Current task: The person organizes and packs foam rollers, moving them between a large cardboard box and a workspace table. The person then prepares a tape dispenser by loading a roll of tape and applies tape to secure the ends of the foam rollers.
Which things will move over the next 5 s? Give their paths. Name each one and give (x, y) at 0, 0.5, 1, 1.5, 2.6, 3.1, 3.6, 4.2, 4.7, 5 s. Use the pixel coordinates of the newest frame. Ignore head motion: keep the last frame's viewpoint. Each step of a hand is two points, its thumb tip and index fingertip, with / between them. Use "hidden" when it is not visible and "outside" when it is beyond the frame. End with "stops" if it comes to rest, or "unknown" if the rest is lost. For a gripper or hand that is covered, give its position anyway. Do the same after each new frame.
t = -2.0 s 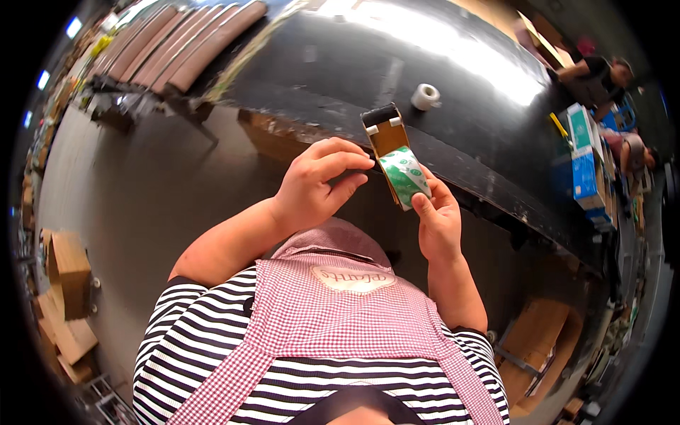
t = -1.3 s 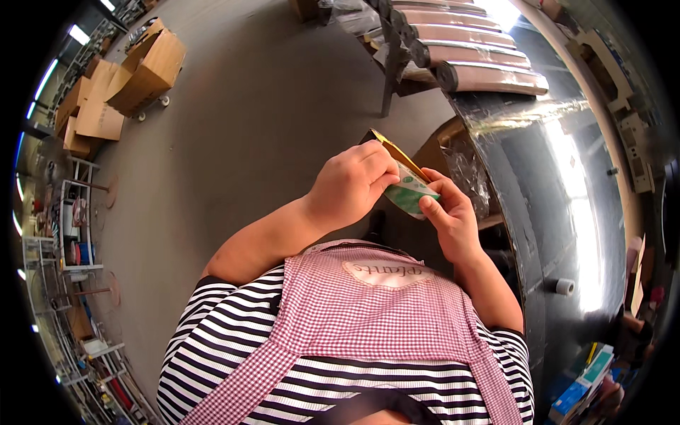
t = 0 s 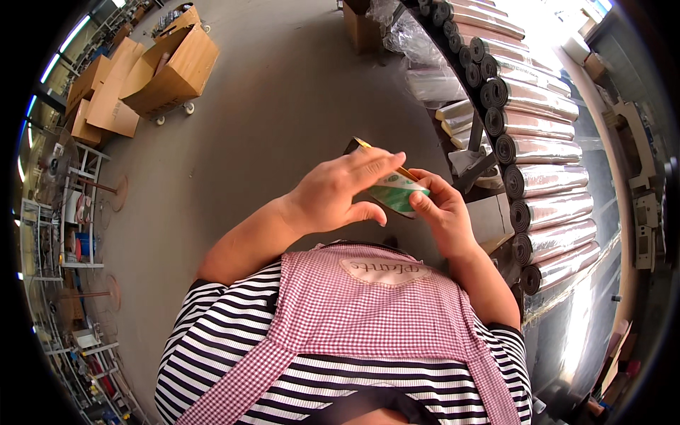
yellow tape dispenser: (395, 173) (382, 101) (385, 73) (409, 107) (457, 268) (434, 130) (373, 31) outside outside outside
green and white empty tape core: (398, 194) (373, 117) (366, 81) (390, 114) hidden hidden hidden hidden hidden hidden
left hand: (384, 206)/(399, 169) (349, 117)/(363, 106) (349, 73)/(345, 76) (378, 107)/(382, 105) (463, 210)/(460, 213) (376, 90)/(378, 87) (310, 29)/(309, 38) (251, 94)/(248, 98) (278, 22)/(275, 25) outside
right hand: (412, 195)/(409, 193) (385, 104)/(373, 114) (389, 77)/(390, 83) (402, 108)/(413, 118) (452, 268)/(456, 277) (433, 137)/(440, 135) (375, 35)/(378, 34) outside outside outside

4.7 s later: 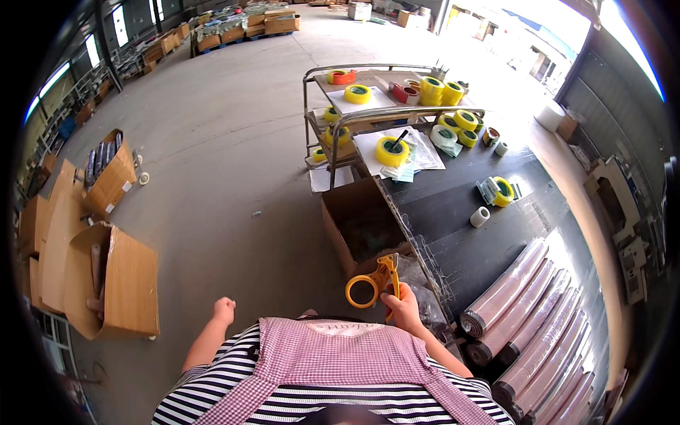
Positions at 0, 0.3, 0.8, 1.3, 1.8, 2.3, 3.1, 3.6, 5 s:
yellow tape dispenser: (379, 280) (407, 242) (429, 163) (429, 179) (406, 168) (415, 172) (422, 188) (423, 188) (433, 153)
clear tape roll: hidden hidden hidden (468, 132) (468, 132) (468, 132) (468, 132) (470, 132) (405, 133)
yellow dispenser with clear tape: (412, 85) (412, 85) (412, 85) (412, 85) (419, 90) (400, 75) stops
yellow tape roll: (465, 120) (465, 120) (465, 120) (465, 120) (465, 120) (465, 120) (471, 133) stops
left hand: (237, 301)/(234, 307) (283, 184)/(280, 186) (336, 116)/(338, 114) (401, 86)/(404, 87) (411, 98)/(413, 96) (398, 87)/(396, 83) (467, 139)/(472, 138) (459, 129)/(465, 131) (401, 110)/(411, 132)
right hand: (386, 293)/(390, 287) (406, 254)/(409, 247) (426, 169)/(424, 166) (419, 180)/(421, 183) (397, 164)/(402, 171) (402, 170)/(411, 175) (409, 184)/(418, 190) (410, 184)/(420, 190) (418, 149)/(427, 165)

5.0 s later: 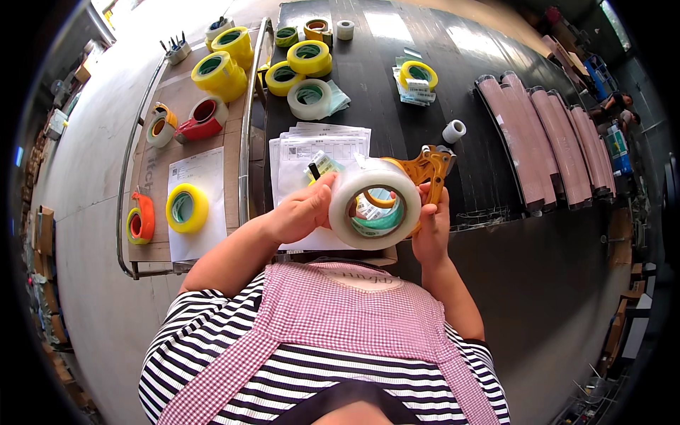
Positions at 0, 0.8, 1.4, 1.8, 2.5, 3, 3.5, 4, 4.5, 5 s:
yellow tape dispenser: (423, 175) (414, 191) (418, 191) (430, 217) (438, 213) (431, 258) (455, 301) (482, 318) (539, 297) (568, 283)
clear tape roll: (374, 204) (382, 206) (386, 209) (404, 209) (421, 196) (437, 270) (443, 317) (467, 327) (527, 305) (561, 285)
left hand: (331, 192)/(357, 182) (375, 192)/(370, 178) (370, 194)/(367, 183) (391, 202)/(385, 192) (421, 216)/(416, 214) (373, 225)/(371, 226) (351, 271)/(347, 268) (321, 231)/(311, 222) (402, 268)/(395, 256) (555, 261)/(554, 257)
right hand: (433, 208)/(419, 186) (414, 221)/(405, 196) (411, 221)/(405, 191) (418, 237)/(440, 205) (438, 225)/(458, 196) (440, 275)/(445, 236) (450, 312)/(467, 289) (474, 332)/(492, 312) (533, 307)/(542, 293) (562, 292)/(570, 285)

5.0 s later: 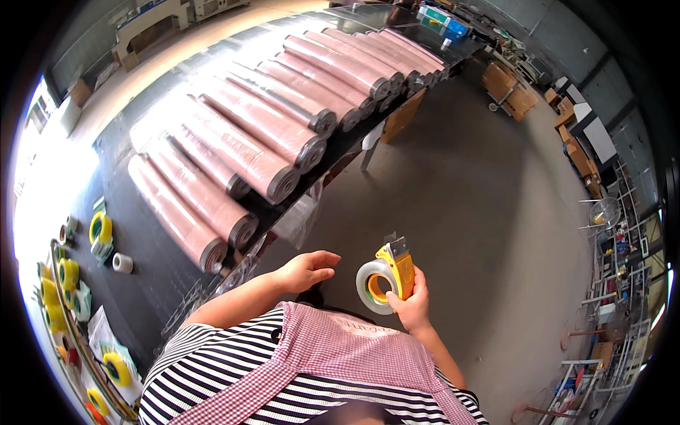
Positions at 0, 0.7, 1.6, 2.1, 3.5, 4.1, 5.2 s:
yellow tape dispenser: (395, 270) (470, 190) (451, 126) (444, 120) (460, 114) (450, 115) (420, 112)
clear tape roll: (379, 286) (456, 197) hidden hidden (457, 119) (449, 122) (425, 123)
wrapped pink foam roll: (340, 66) (340, 66) (340, 66) (340, 66) (374, 86) (368, 71) (375, 65)
left hand: (334, 271)/(340, 259) (446, 153)/(443, 156) (439, 111)/(437, 111) (389, 63)/(388, 62) (388, 72)/(404, 73) (400, 80)/(420, 63) (419, 94)/(425, 70)
right hand: (390, 292)/(406, 265) (463, 203)/(475, 190) (457, 139)/(459, 115) (448, 135)/(448, 111) (465, 128)/(464, 104) (451, 127)/(453, 108) (426, 116)/(416, 107)

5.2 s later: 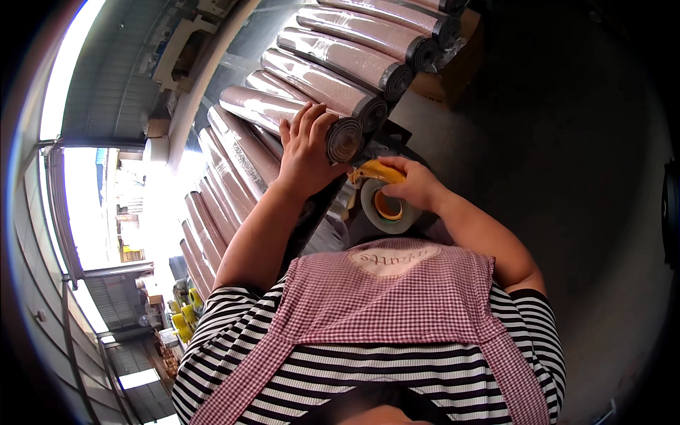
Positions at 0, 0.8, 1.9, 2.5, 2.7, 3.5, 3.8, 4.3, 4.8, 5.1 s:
yellow tape dispenser: (380, 178) (468, 127) (350, 120) (316, 115) (303, 97) (367, 98) (380, 151) (321, 297) (255, 376) (242, 376)
clear tape roll: (389, 204) (459, 162) (323, 98) (300, 95) (288, 83) (371, 134) (386, 179) (333, 311) (271, 388) (255, 385)
wrapped pink foam roll: (287, 119) (281, 120) (284, 121) (294, 122) (295, 120) (275, 108) stops
left hand: (348, 169)/(333, 115) (336, 154)/(319, 126) (285, 168)/(320, 142) (308, 168)/(333, 154) (307, 168)/(333, 153) (356, 227)/(364, 214) (352, 249)/(360, 238) (332, 331)/(338, 318) (285, 393)/(289, 378) (270, 384)/(270, 374)
right hand: (385, 192)/(380, 161) (483, 147)/(467, 133) (361, 96)/(329, 118) (333, 87)/(303, 112) (319, 80)/(298, 110) (393, 120)/(370, 115) (407, 160)/(385, 165) (347, 298)/(334, 304) (271, 367)/(280, 367) (260, 368)/(258, 359)

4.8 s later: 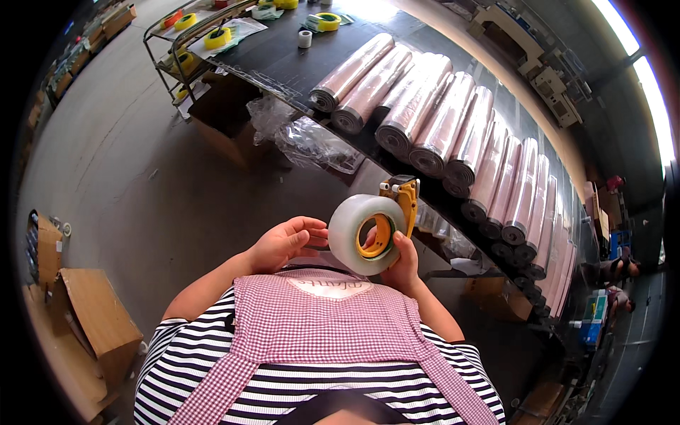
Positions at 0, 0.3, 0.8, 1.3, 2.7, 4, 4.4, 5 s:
yellow tape dispenser: (397, 210) (330, 144) (270, 64) (298, 8) outside stops
clear tape roll: (367, 234) (312, 170) (261, 80) (291, 12) (300, 1) stops
wrapped pink foam roll: (353, 70) (353, 70) (353, 70) (353, 70) (362, 79) (358, 18) (341, 26) (342, 24)
left hand: (311, 232)/(323, 225) (299, 187)/(302, 175) (253, 90)/(249, 94) (292, 18)/(282, 20) (383, 68)/(364, 61) (311, 48)/(342, 4) (295, 45)/(325, 23) (293, 45)/(334, 11)
right hand: (401, 233)/(375, 231) (332, 170)/(333, 159) (398, 96)/(379, 88) (389, 13)/(390, 18) unknown

